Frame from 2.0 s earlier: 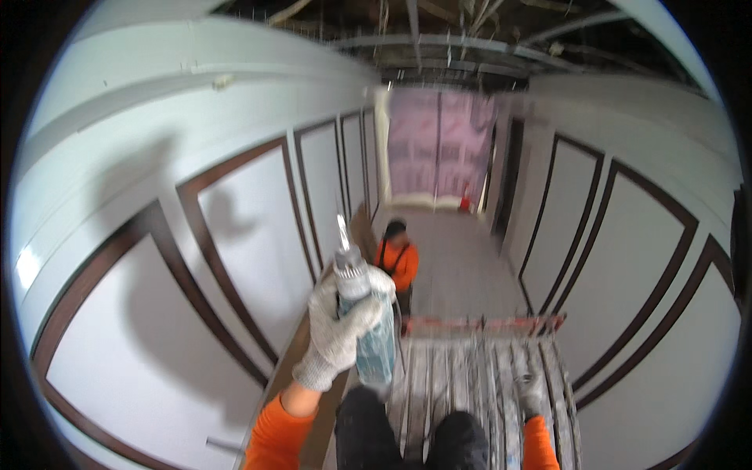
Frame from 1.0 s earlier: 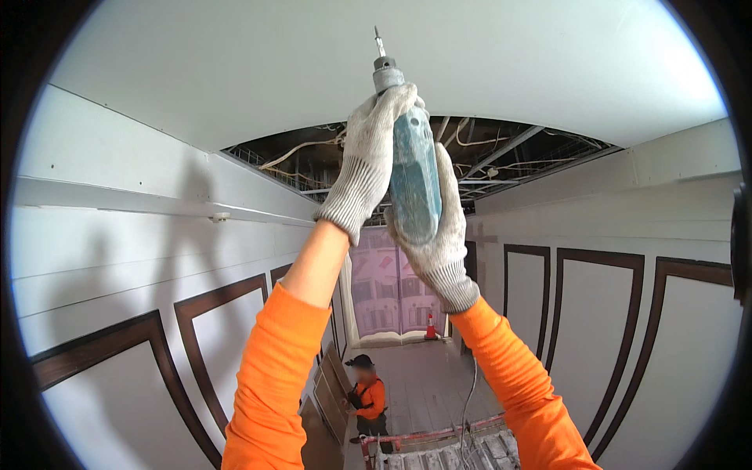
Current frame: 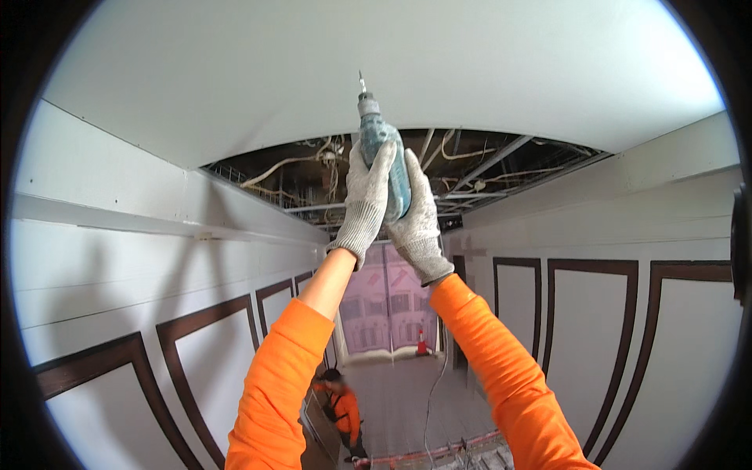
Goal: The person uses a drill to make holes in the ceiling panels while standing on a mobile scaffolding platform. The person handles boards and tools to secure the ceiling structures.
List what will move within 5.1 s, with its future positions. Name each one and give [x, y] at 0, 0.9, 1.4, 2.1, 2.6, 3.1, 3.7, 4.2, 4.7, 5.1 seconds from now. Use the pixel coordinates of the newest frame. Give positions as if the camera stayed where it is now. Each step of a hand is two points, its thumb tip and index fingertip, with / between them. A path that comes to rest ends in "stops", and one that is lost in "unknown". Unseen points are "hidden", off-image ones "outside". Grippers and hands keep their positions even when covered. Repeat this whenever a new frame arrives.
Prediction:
teal corded drill: [383, 159] [377, 158] [385, 162] [375, 153] [374, 150] [371, 148] stops
left hand: [390, 144]/[373, 140] [381, 146]/[371, 144] [389, 152]/[384, 150] [380, 139]/[375, 140] [376, 134]/[372, 137] [374, 132]/[372, 135] [374, 129]/[373, 133] [373, 128]/[372, 133] [373, 127]/[362, 134] [373, 128]/[352, 135]
right hand: [379, 201]/[415, 152] [377, 195]/[405, 154] [380, 202]/[411, 160] [370, 192]/[400, 151] [365, 189]/[398, 146] [365, 189]/[397, 143] [361, 188]/[394, 144] stops

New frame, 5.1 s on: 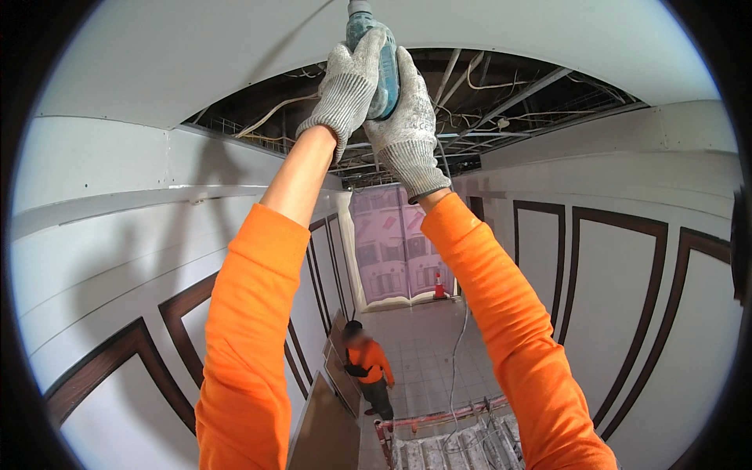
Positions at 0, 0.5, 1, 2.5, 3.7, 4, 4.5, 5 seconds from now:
teal corded drill: [376, 59] [378, 59] [377, 57] [376, 56] [413, 432] outside hidden hidden
left hand: [380, 36]/[353, 52] [388, 31]/[357, 52] [388, 22]/[356, 46] [374, 16]/[376, 43] [370, 389]/[405, 391] outside outside outside
right hand: [364, 110]/[408, 50] [366, 110]/[407, 54] [364, 106]/[405, 50] [375, 103]/[410, 39] [424, 464]/[437, 408] outside outside outside/[539, 462]

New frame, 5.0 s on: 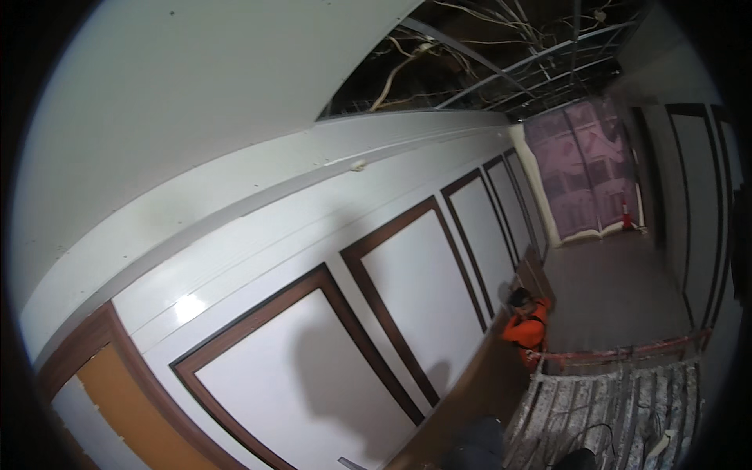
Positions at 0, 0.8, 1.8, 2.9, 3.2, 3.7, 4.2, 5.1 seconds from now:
teal corded drill: hidden hidden [637, 303] [576, 373] [522, 369] [512, 378] [565, 364] [624, 375]
cream power strip: [660, 444] [660, 444] [660, 444] [660, 444] [658, 432] [605, 428] [607, 441] [607, 441]
left hand: [427, 441]/[447, 448] [435, 439]/[456, 446] [613, 230]/[639, 238] [558, 316]/[580, 330] [489, 322]/[517, 334] [480, 328]/[505, 336] [551, 313]/[566, 306] [671, 322]/[676, 321]

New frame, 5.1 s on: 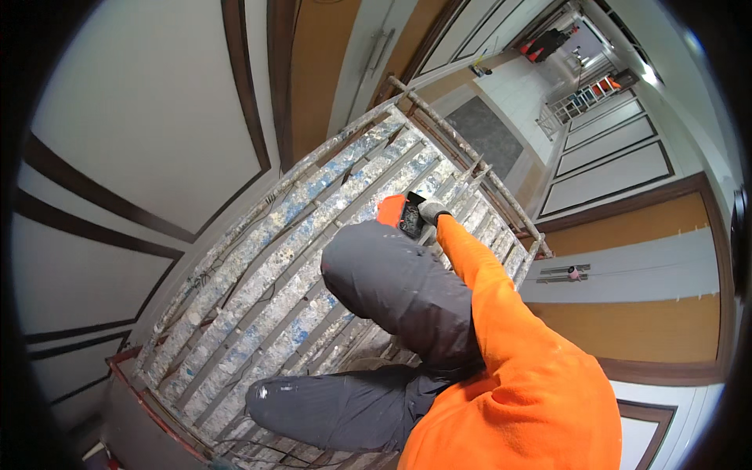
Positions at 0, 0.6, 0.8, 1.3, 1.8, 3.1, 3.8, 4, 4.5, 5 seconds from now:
teal corded drill: outside [224, 468] outside outside outside [414, 428] [489, 372] [477, 382] [350, 359] [245, 344]
black screw box with orange lid: [402, 215] [283, 202] [242, 226] [168, 280] [179, 359] [225, 354] [216, 356] stops
right hand: [421, 204]/[421, 205] [310, 180]/[304, 176] [263, 198]/[256, 201] [164, 254]/[170, 257] [176, 335]/[175, 330] [235, 349]/[232, 351] [233, 346]/[232, 341] [225, 347]/[224, 343] [201, 349]/[202, 352] [177, 417]/[189, 419]

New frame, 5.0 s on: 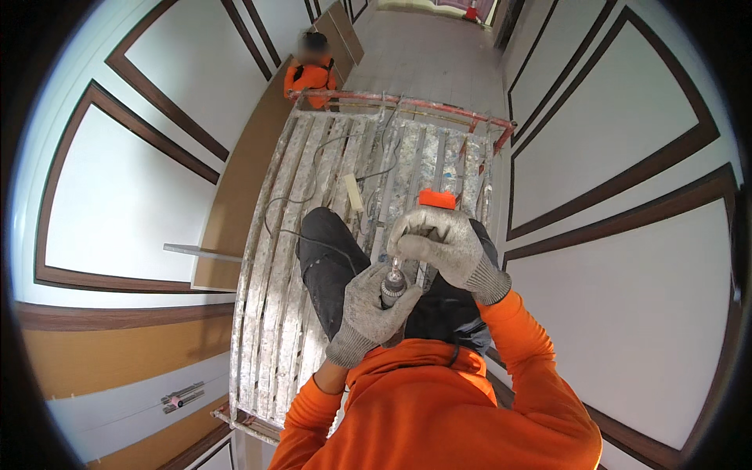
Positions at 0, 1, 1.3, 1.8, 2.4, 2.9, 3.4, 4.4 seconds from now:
teal corded drill: [394, 300] [393, 266] [384, 210] [512, 14] hidden hidden hidden hidden
small dark screw: hidden [402, 198] [343, 74] hidden hidden hidden hidden hidden
left hand: [409, 288]/[404, 283] [419, 252]/[410, 238] [408, 175]/[408, 168] unknown
right hand: [402, 244]/[396, 242] [420, 238]/[414, 220] [419, 267]/[416, 194] [452, 208]/[547, 50] unknown

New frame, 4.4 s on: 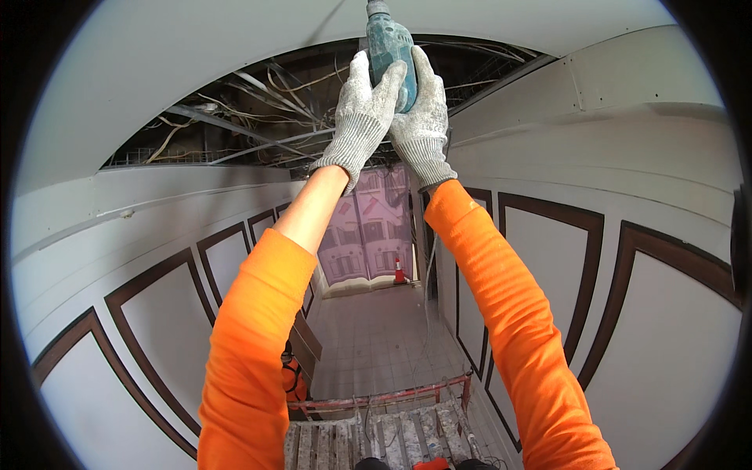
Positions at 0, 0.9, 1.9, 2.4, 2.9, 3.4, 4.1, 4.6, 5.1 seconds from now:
teal corded drill: [391, 59] [382, 44] [382, 42] [382, 38] [383, 38] [383, 35] stops
left hand: [404, 67]/[373, 55] [401, 55]/[356, 45] [401, 47]/[348, 36] [402, 43]/[348, 33] [405, 42]/[348, 33] [407, 40]/[351, 30] [404, 37]/[350, 27] stops
right hand: [381, 102]/[420, 50] [371, 90]/[412, 41] [368, 82]/[409, 34] [372, 77]/[408, 35] unknown

